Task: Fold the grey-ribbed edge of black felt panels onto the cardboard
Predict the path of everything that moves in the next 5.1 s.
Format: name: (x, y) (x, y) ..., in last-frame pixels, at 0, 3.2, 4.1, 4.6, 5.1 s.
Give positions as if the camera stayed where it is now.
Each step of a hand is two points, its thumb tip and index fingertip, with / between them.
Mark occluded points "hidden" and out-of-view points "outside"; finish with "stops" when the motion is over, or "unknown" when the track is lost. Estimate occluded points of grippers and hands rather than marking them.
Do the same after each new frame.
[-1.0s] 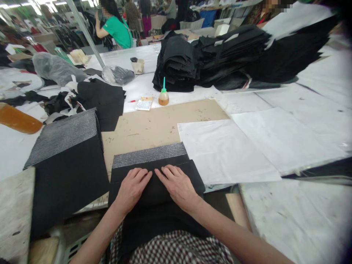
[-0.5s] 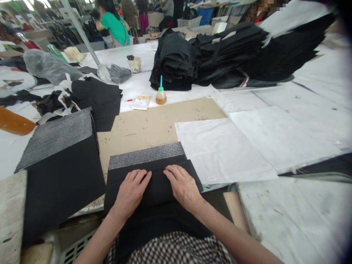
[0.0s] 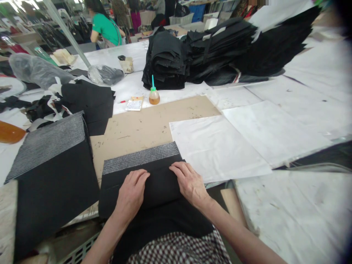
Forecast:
black felt panel with grey-ribbed edge: (151, 199) hidden (79, 235) hidden hidden

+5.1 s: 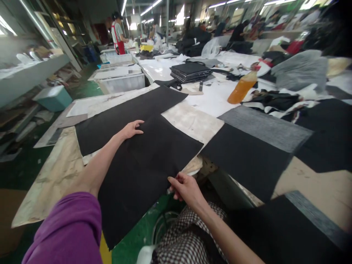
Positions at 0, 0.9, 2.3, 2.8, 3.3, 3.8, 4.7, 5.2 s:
black felt panel with grey-ribbed edge: (146, 172) (146, 172) (145, 171) (189, 152) (189, 152) hidden hidden hidden
black felt panel with grey-ribbed edge: (283, 235) (283, 235) (283, 235) (283, 235) outside outside outside outside
right hand: (169, 177)/(174, 184) (165, 179)/(171, 187) (168, 180)/(171, 187) (189, 192)/(196, 201) outside unknown

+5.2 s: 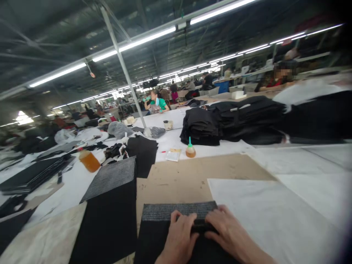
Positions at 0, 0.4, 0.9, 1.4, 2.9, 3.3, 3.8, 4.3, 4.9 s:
black felt panel with grey-ribbed edge: (179, 249) (179, 244) (186, 238) (181, 233) (216, 225) (209, 221) (227, 226) (223, 249) (194, 254)
left hand: (194, 233)/(197, 217) (194, 233)/(197, 219) (173, 229)/(171, 212) unknown
right hand: (208, 231)/(209, 231) (215, 231)/(214, 229) (216, 233)/(218, 233) (216, 231)/(219, 233) (225, 234)/(222, 225) (222, 223)/(219, 225) (228, 228)/(224, 226) (230, 226)/(226, 226) (225, 223)/(219, 225)

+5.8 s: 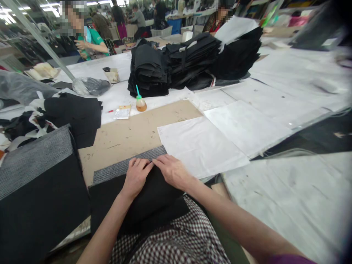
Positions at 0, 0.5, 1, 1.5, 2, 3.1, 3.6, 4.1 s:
black felt panel with grey-ribbed edge: (141, 198) (138, 198) (134, 203) (131, 202) (130, 202) (128, 201) (129, 202) (134, 201)
left hand: (149, 168)/(154, 163) (130, 176)/(136, 170) (128, 178)/(134, 171) (108, 185)/(117, 179) (101, 187)/(110, 180) (81, 195)/(91, 188) (80, 201)/(89, 191) (98, 197)/(102, 187)
right hand: (165, 164)/(155, 159) (161, 172)/(148, 165) (147, 178)/(137, 171) (144, 179)/(129, 172) (123, 186)/(114, 180) (106, 191)/(95, 185) (105, 192)/(94, 186) (122, 186)/(114, 180)

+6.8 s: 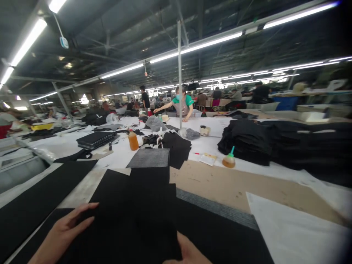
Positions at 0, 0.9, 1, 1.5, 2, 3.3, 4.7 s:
black felt panel with grey-ribbed edge: (132, 224) outside outside outside outside outside outside
left hand: (90, 219)/(95, 205) outside/(11, 246) outside/(12, 245) outside/(11, 246) outside/(11, 244) outside/(13, 241) outside
right hand: outside/(154, 232) outside outside outside outside outside outside

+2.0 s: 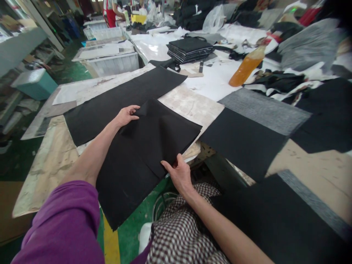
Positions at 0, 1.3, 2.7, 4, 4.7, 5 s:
black felt panel with grey-ribbed edge: (144, 155) (146, 158) (146, 161) (148, 161) (206, 146) (206, 146)
left hand: (139, 119)/(140, 108) (138, 118)/(140, 107) (145, 125)/(145, 124) (145, 126)/(145, 122) unknown
right hand: (163, 161)/(175, 165) (164, 163)/(173, 165) (169, 169)/(173, 168) (169, 170)/(173, 174) (227, 215)/(221, 207) outside

